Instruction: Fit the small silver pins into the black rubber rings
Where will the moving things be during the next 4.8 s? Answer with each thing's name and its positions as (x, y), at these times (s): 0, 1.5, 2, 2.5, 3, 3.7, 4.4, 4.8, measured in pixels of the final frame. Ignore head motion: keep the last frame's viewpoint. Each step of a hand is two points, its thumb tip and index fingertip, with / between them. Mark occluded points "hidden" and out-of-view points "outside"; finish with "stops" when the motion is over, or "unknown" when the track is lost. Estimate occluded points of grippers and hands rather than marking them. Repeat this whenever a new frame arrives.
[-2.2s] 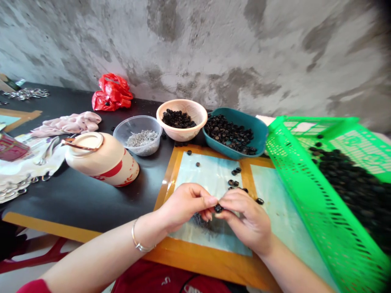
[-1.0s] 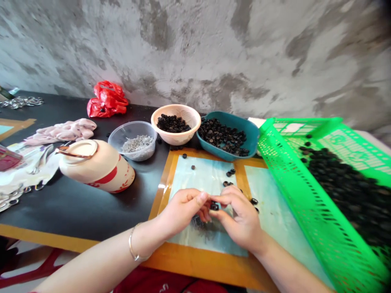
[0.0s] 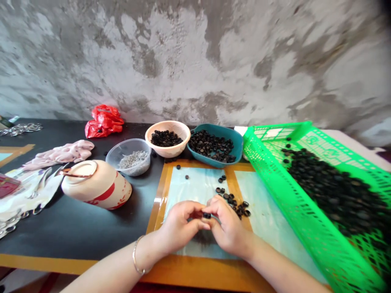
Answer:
small black round insert: (187, 177) (187, 177) (189, 185) (192, 194) (196, 199) (202, 206) (201, 201) (200, 199)
left hand: (210, 227)/(208, 218) (185, 181)/(184, 171) (189, 190)/(194, 190) (195, 198)/(195, 191) (199, 201)/(197, 194) (207, 211)/(203, 202) (201, 209)/(201, 204) (202, 201)/(198, 197)
right hand: (207, 216)/(205, 215) (377, 172)/(317, 158) (200, 233)/(198, 234) (202, 230)/(205, 230) (202, 224)/(202, 228) (205, 202)/(209, 204) (203, 205)/(207, 211) (217, 193)/(214, 191)

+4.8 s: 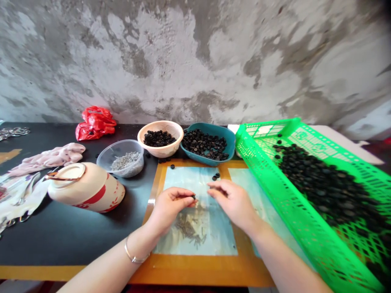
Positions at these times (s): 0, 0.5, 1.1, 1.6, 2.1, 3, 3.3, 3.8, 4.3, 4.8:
black rubber ring: hidden (222, 194) (203, 196) (202, 198) (199, 200) (198, 204) (197, 205) (195, 206) (196, 210) (197, 211)
left hand: (195, 199)/(191, 195) (195, 199)/(191, 195) (195, 201)/(192, 197) (193, 201)/(191, 196) (192, 200)/(191, 196) (194, 205)/(194, 201) (195, 205)/(192, 200) (195, 202)/(193, 204) (196, 204)/(196, 207) (196, 207)/(194, 205)
right hand: (209, 190)/(207, 189) (224, 192)/(225, 194) (200, 200)/(200, 194) (199, 203)/(198, 196) (199, 205)/(198, 196) (197, 209)/(197, 201) (196, 210)/(196, 203) (195, 213)/(195, 205) (197, 213)/(197, 209) (197, 214)/(198, 210)

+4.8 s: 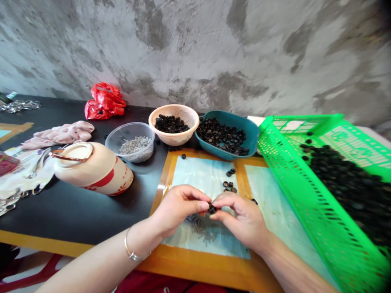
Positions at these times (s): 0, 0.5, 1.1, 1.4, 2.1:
left hand: (212, 206)/(209, 202) (212, 210)/(208, 198) (212, 206)/(211, 200) (218, 230)/(217, 200) (217, 224)/(217, 210)
right hand: (211, 212)/(213, 208) (210, 216)/(209, 200) (209, 219)/(214, 212) (213, 216)/(215, 210) (213, 216)/(213, 215)

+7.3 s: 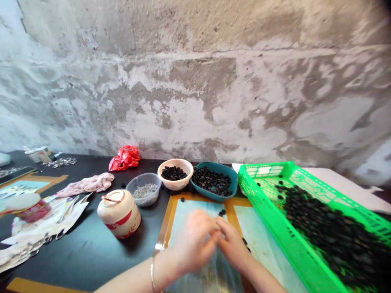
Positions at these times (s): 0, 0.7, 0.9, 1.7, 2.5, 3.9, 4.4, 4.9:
small black round insert: (183, 199) (186, 203) (187, 204) (187, 208) stops
left hand: (215, 240)/(221, 233) (184, 200)/(184, 195) (186, 208)/(189, 205) (180, 206)/(184, 202) (177, 207)/(183, 202) (167, 200)/(169, 200) (163, 199)/(165, 197) (166, 200)/(167, 197)
right hand: (209, 228)/(206, 230) (210, 227)/(205, 225) (210, 228)/(205, 225) (210, 215)/(202, 207) (190, 203)/(193, 201) unknown

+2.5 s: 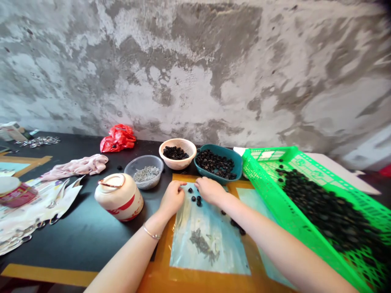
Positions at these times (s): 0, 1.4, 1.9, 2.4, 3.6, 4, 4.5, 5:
black rubber ring: hidden hidden hidden (187, 196) (216, 220) (214, 217) (214, 213) (214, 210)
left hand: (181, 190)/(187, 185) (172, 184)/(175, 184) (167, 183)/(170, 181) (170, 183)/(172, 180) (181, 187)/(183, 186) (182, 187)/(185, 187) (213, 216)/(216, 207) (214, 211)/(214, 210)

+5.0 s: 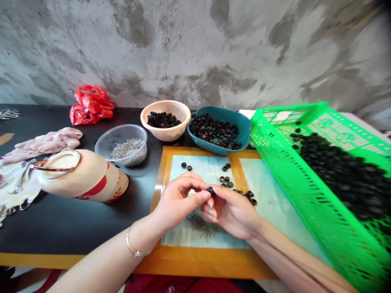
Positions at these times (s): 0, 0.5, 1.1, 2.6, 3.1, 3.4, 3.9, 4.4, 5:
black rubber ring: (210, 191) (215, 191) (217, 191) (213, 199) (218, 206) (218, 206) (219, 207) (217, 207) hidden
left hand: (209, 193)/(210, 190) (202, 182)/(206, 184) (201, 181)/(204, 182) (211, 198)/(213, 197) (211, 201)/(216, 202) (213, 207)/(217, 205) (214, 209)/(216, 205) (214, 206)/(219, 208) (173, 160)/(174, 158)
right hand: (212, 185)/(212, 206) (217, 185)/(218, 206) (219, 187)/(222, 205) (209, 203)/(206, 191) (214, 209)/(211, 199) (213, 211)/(210, 199) (214, 214)/(209, 200) (214, 212)/(209, 201) (214, 181)/(211, 174)

